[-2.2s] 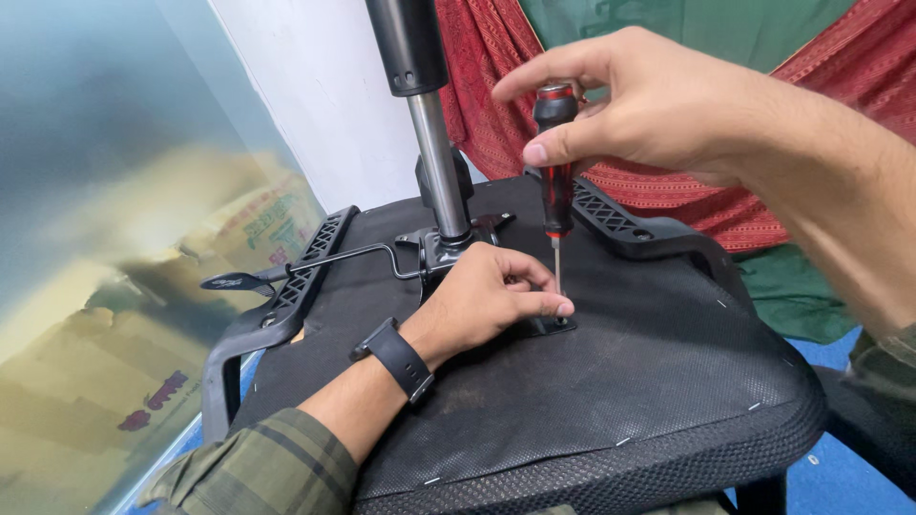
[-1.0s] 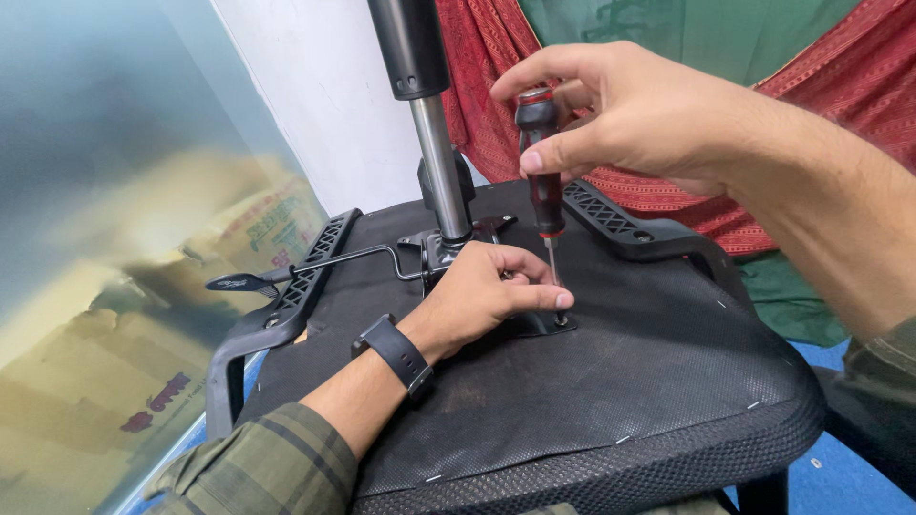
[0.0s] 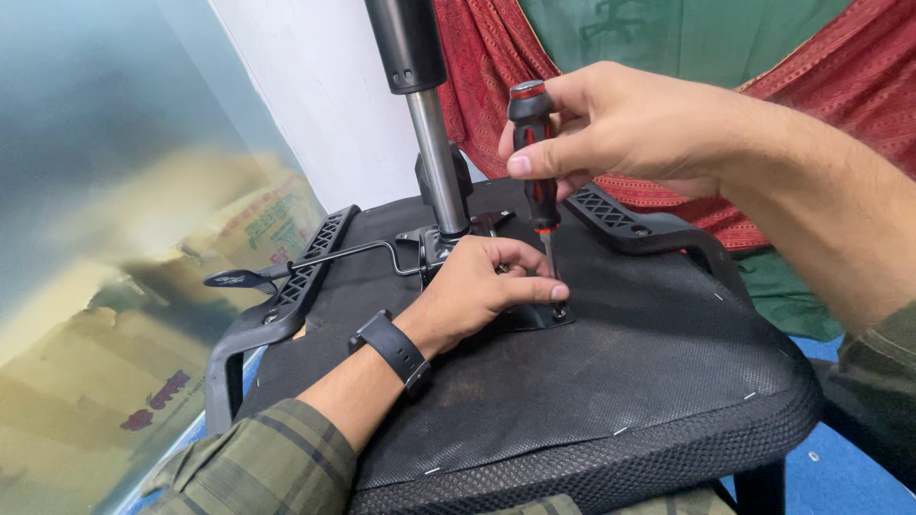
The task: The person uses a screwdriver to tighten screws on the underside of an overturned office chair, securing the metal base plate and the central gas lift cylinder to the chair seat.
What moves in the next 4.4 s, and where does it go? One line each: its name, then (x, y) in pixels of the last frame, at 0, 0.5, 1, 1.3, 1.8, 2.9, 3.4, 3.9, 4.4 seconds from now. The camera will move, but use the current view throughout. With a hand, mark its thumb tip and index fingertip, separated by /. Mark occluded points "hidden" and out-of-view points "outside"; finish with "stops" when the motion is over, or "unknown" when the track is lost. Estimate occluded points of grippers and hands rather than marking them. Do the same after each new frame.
red and black screwdriver: (541, 190) (543, 189) (552, 187) (552, 190) (547, 187) (541, 183) (546, 186) (545, 192) (567, 179)
left hand: (559, 294)/(553, 286) (562, 294)/(550, 289) (562, 295)/(555, 288) (558, 296)/(564, 290) (561, 296)/(553, 294) (536, 293)/(561, 287) (532, 290)/(546, 290) stops
right hand: (517, 168)/(513, 158) (523, 167)/(521, 149) (529, 150)/(517, 131) (537, 155)/(534, 107) (526, 154)/(506, 90) (523, 137)/(508, 109) (531, 149)/(512, 109) (531, 150)/(509, 117) (547, 145)/(550, 145)

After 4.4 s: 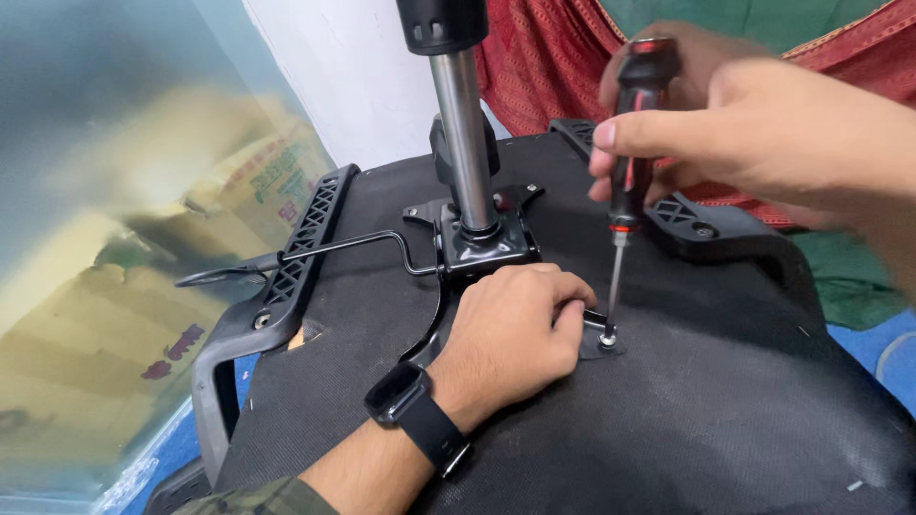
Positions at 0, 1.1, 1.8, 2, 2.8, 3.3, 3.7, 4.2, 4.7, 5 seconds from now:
red and black screwdriver: (630, 183) (610, 192) (638, 198) (614, 196) (621, 201) (616, 197) (610, 200) (623, 190) (612, 188) (616, 185)
small silver screw: (608, 340) (615, 342) (622, 356) (619, 350) (614, 359) stops
left hand: (569, 310)/(583, 311) (571, 313)/(592, 313) (572, 323)/(591, 310) (589, 319)/(612, 296) (621, 311)/(634, 289) (617, 313)/(613, 302) (615, 317)/(605, 308) (624, 320)/(603, 308) (619, 321)/(613, 308) (624, 329)/(618, 316)
right hand: (609, 138)/(608, 135) (583, 146)/(576, 96) (624, 129)/(560, 87) (597, 134)/(567, 112) (604, 142)/(569, 58) (613, 122)/(567, 58) (602, 128)/(558, 79) (602, 120)/(557, 71) (596, 132)/(563, 92) (623, 125)/(578, 66)

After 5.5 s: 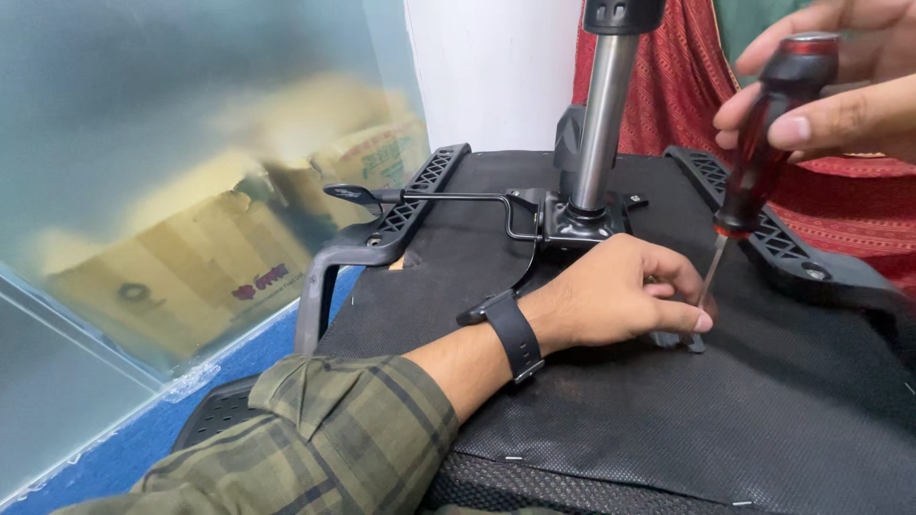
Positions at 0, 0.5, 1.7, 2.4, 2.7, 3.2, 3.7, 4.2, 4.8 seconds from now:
red and black screwdriver: (751, 179) (769, 173) (755, 174) (752, 179) (755, 180) (748, 174) (763, 171) (764, 170) (745, 173)
left hand: (710, 332)/(704, 317) (707, 347)/(692, 319) (713, 349)/(695, 327) (708, 353)/(661, 328) (718, 351)/(691, 329) (714, 352)/(675, 323) (704, 352)/(665, 322) (678, 342)/(704, 320) (668, 335)/(697, 322)
right hand: (783, 133)/(751, 64) (779, 134)/(753, 62) (793, 113)/(756, 30) (791, 116)/(741, 68) (778, 129)/(759, 76) (774, 108)/(741, 61) (781, 92)/(740, 31) (780, 85)/(743, 41) (762, 102)/(738, 68)

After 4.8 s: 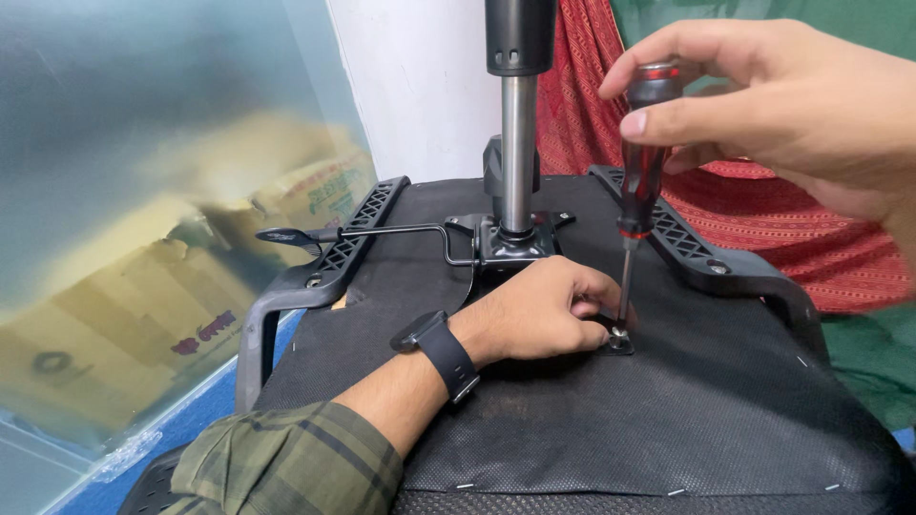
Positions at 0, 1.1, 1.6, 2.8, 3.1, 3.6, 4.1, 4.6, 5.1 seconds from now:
red and black screwdriver: (640, 189) (648, 194) (641, 189) (645, 185) (655, 186) (648, 187) (633, 188) (671, 174) (674, 170)
left hand: (599, 340)/(624, 325) (605, 349)/(620, 331) (613, 352)/(624, 330) (606, 349)/(626, 331) (612, 350)/(622, 332) (619, 352)/(614, 336) (620, 352)/(620, 336) (649, 350)/(606, 331) (619, 346)/(615, 331)
right hand: (642, 128)/(621, 99) (632, 138)/(647, 127) (630, 121)/(625, 104) (644, 96)/(629, 85) (663, 108)/(651, 42) (651, 110)/(639, 37) (608, 140)/(611, 97) (681, 86)/(643, 37) (689, 92)/(645, 44)

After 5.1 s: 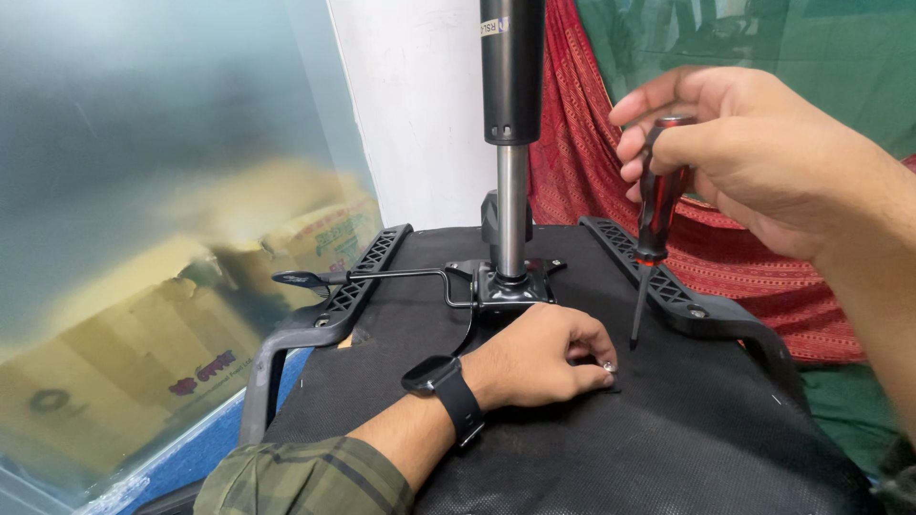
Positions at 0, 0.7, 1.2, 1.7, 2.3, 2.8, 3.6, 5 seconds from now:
red and black screwdriver: (654, 223) (659, 221) (663, 222) (662, 222) (665, 222) (667, 222) (661, 226) (731, 342)
left hand: (611, 383)/(607, 370) (615, 382)/(592, 369) (630, 394)/(583, 374) (626, 379)/(601, 366) (632, 389)/(593, 377) (615, 386)/(590, 374) (624, 390)/(610, 366) (454, 309)/(442, 335)
right hand: (663, 158)/(625, 117) (668, 157)/(630, 118) (672, 159)/(632, 117) (674, 159)/(634, 119) (676, 158)/(636, 118) (676, 158)/(636, 120) (671, 160)/(631, 123) (566, 305)/(602, 320)

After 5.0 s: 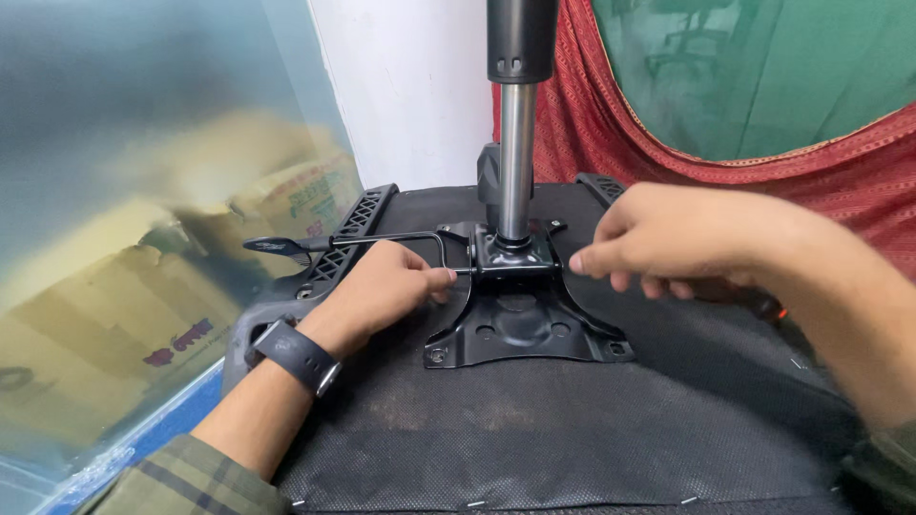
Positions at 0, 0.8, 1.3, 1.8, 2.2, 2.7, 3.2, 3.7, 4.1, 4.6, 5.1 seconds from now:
red and black screwdriver: (756, 300) hidden hidden hidden (724, 276) (598, 146) (589, 155) (587, 149) (582, 143) stops
left hand: (454, 271)/(441, 298) (478, 331)/(446, 341) (472, 321)/(455, 331) (471, 322)/(456, 330) (477, 321)/(445, 335) (476, 168)/(472, 186) (493, 127)/(492, 144) (568, 140)/(558, 149) (560, 162)/(562, 161) (582, 154)/(573, 148) (576, 152)/(555, 142)
right hand: (577, 264)/(614, 280) (580, 320)/(609, 340) (575, 319)/(598, 327) (572, 318)/(596, 330) (597, 217)/(614, 224) (591, 107)/(598, 80) (586, 117)/(592, 91) (565, 107)/(603, 96) (581, 121)/(570, 102) (575, 111)/(563, 83) (589, 102)/(571, 95)

